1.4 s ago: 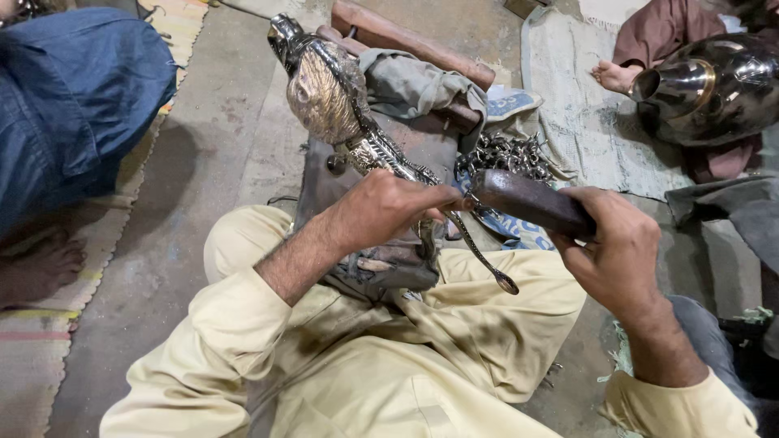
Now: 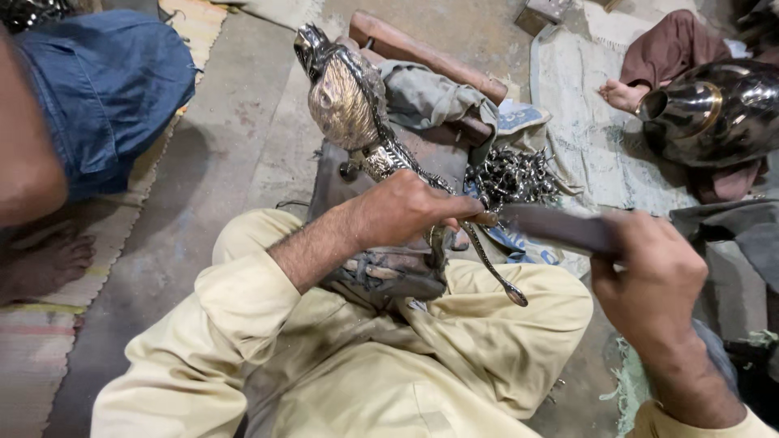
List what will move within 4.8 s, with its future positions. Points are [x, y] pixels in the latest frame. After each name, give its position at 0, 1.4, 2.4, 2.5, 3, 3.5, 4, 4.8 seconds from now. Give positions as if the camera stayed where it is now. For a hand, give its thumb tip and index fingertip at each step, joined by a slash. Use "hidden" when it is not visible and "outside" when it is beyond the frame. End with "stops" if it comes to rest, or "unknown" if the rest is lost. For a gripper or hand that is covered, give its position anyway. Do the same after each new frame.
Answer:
engraved metal lion figurine: [383, 156] [390, 165] [378, 165] [376, 167] [389, 161] [387, 177] [394, 176] [392, 182]
dark wooden striking stick: [584, 235] [448, 359] stops
small brown chisel: [478, 218] [300, 202] [292, 164] [303, 165] [316, 134] [323, 138] [290, 150] [287, 141]
left hand: [456, 232]/[479, 210] [320, 207]/[313, 207] [316, 166]/[301, 171] [329, 170]/[314, 173] [355, 152]/[325, 151] [356, 157]/[322, 150] [326, 171]/[302, 154] [323, 163]/[291, 155]
right hand: [597, 244]/[605, 220] [486, 264]/[477, 282] [470, 273]/[476, 279] [469, 274]/[473, 279] [470, 273]/[469, 288] [447, 299]/[438, 310] [448, 297]/[437, 301] [439, 315]/[438, 322]

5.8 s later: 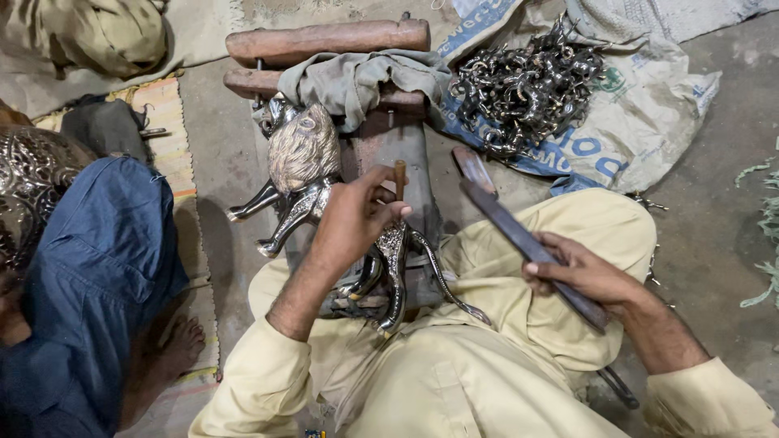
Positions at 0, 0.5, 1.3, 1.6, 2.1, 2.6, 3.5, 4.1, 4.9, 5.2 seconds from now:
dark wooden striking stick: [533, 253] [515, 158] [506, 141] [500, 166] [512, 177] [514, 122] [502, 169] [507, 159] [497, 226] [494, 252]
small brown chisel: [399, 185] [412, 190] [413, 188] [412, 187] [410, 189] [414, 191] [417, 193] [414, 198] [292, 220] [255, 232]
left hand: [407, 210]/[396, 180] [416, 209]/[406, 180] [413, 208]/[406, 179] [416, 208]/[407, 181] [413, 206]/[404, 179] [418, 210]/[409, 179] [418, 215]/[411, 184] [415, 218]/[408, 192] [316, 236]/[303, 216] [274, 240]/[263, 228]
right hand: [525, 270]/[516, 253] [504, 197]/[512, 176] [501, 178]/[511, 146] [506, 184]/[506, 157] [517, 193]/[503, 160] [488, 162]/[495, 149] [497, 182]/[503, 163] [509, 185]/[508, 161] [479, 238]/[491, 235] [489, 267]/[499, 246]

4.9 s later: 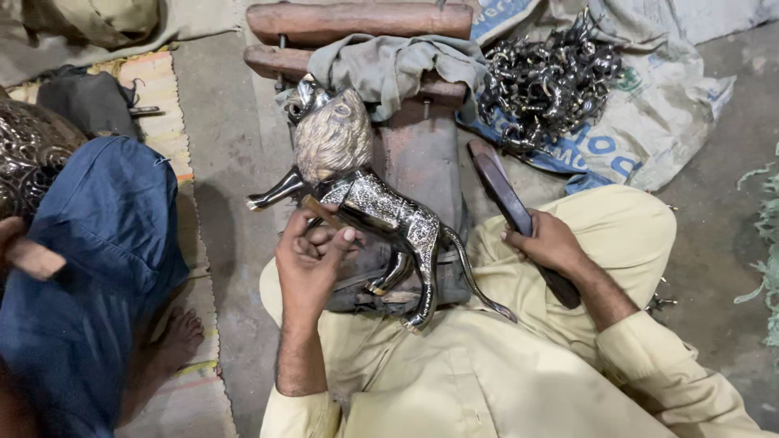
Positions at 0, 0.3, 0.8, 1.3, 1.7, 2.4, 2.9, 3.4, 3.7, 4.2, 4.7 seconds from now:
engraved metal lion figurine: [371, 201] [371, 201] [371, 201] [366, 199] [345, 199] [356, 211] [346, 217] [374, 232] [377, 237] [371, 239] [371, 247]
dark wooden striking stick: [522, 224] [520, 251] [524, 299] stops
small brown chisel: [324, 213] [283, 225] [220, 200] [266, 114] [174, 218] [283, 361] [252, 309] [304, 346] [316, 342] [292, 318] [262, 275]
left hand: [350, 232]/[335, 209] [304, 235]/[292, 220] [260, 195]/[235, 203] [305, 116]/[286, 119] [239, 216]/[200, 224] [317, 333]/[305, 357] [281, 295]/[272, 316] [342, 335]/[319, 356] [355, 340]/[329, 356] [328, 321]/[301, 325] [284, 279]/[283, 263]
right hand: [504, 236]/[513, 233] [517, 267]/[524, 245] [445, 298]/[451, 285] [405, 298]/[411, 250] [482, 232]/[485, 192] [415, 114]/[387, 98] [419, 242]/[419, 235] [442, 228]/[448, 230] [440, 229]/[450, 227] [451, 235]/[452, 235] [492, 221]/[493, 218]

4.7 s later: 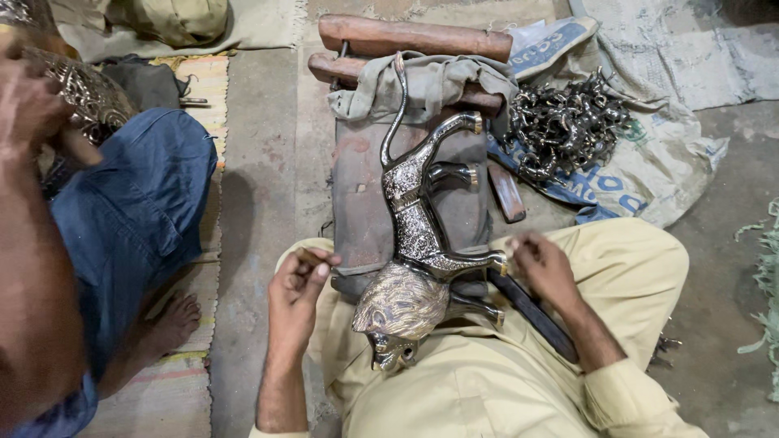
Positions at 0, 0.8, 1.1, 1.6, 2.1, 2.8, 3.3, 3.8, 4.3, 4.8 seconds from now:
dark wooden striking stick: [533, 314] [553, 255] [536, 223] [552, 171] [552, 164] [558, 159] [549, 167] [562, 168] [553, 166] [539, 162]
small brown chisel: [304, 259] [411, 181] [431, 179] [422, 177] [424, 176] [416, 178] stops
left hand: [325, 265]/[324, 252] [421, 194]/[416, 166] [425, 194]/[430, 168] [411, 186]/[428, 160] [407, 191]/[427, 166] [409, 193]/[414, 170] [412, 195]/[414, 171] [410, 194]/[412, 172] [406, 194]/[414, 169] [405, 199]/[416, 175]
right hand: [514, 246]/[513, 245] [541, 258]/[529, 251] [520, 248]/[521, 231] [549, 183]/[535, 144] [551, 183]/[548, 151] [551, 167]/[539, 131] [550, 172]/[534, 143] [551, 180]/[537, 145] [548, 173]/[528, 135] [534, 178]/[529, 145]

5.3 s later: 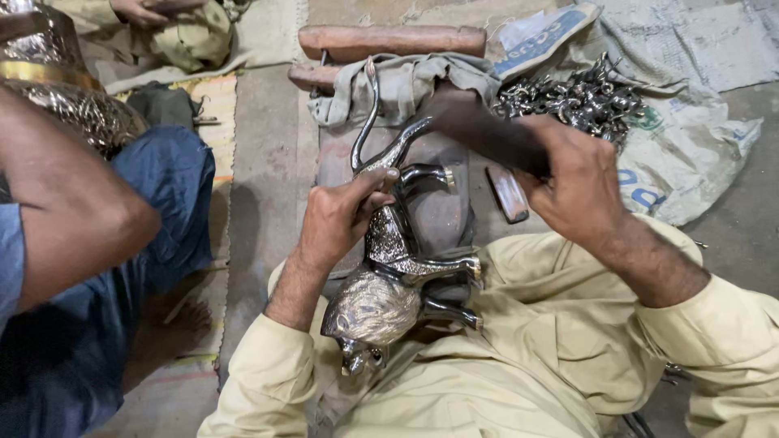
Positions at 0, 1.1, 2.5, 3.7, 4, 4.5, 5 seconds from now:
dark wooden striking stick: [511, 144] [516, 152] [500, 141] [495, 130] [501, 126] [490, 112] [487, 115]
small brown chisel: [389, 179] [387, 185] [380, 186] [376, 182] stops
left hand: [384, 197]/[386, 171] [384, 202]/[382, 177] [381, 200]/[376, 181] [379, 195]/[372, 175] [375, 194]/[373, 170] [372, 193]/[365, 172] [373, 195]/[365, 171]
right hand: [518, 165]/[518, 123] [525, 164]/[503, 132] [508, 153]/[487, 122] [501, 145]/[481, 111] [507, 141]/[488, 106] [502, 125]/[490, 94] [493, 134]/[470, 99]

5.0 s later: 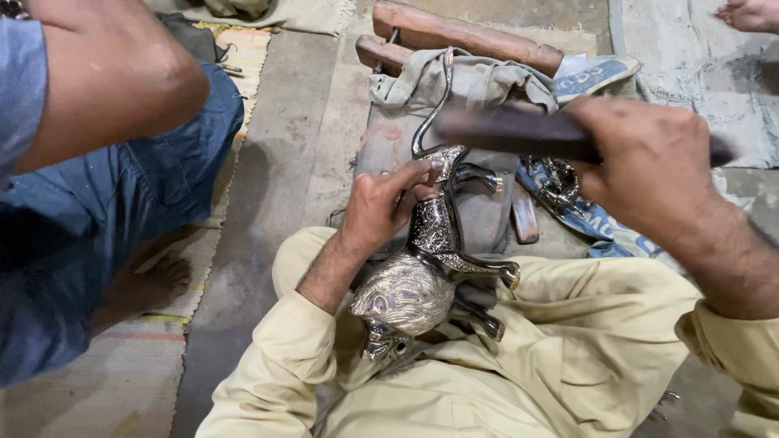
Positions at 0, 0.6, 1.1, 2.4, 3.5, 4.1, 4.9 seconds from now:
dark wooden striking stick: [578, 137] [557, 138] [584, 147] [585, 85] [586, 119] [585, 115] [561, 102]
small brown chisel: [430, 174] [431, 184] [420, 177] [422, 173] [417, 176] [410, 169] [416, 167]
left hand: [426, 188]/[429, 163] [422, 192]/[428, 169] [421, 187]/[423, 163] [414, 188]/[421, 166] stops
right hand: [576, 156]/[567, 118] [561, 162]/[566, 125] [580, 162]/[567, 131] [558, 115]/[581, 92] [579, 136]/[556, 107] [574, 124]/[554, 99] [557, 125]/[538, 84]

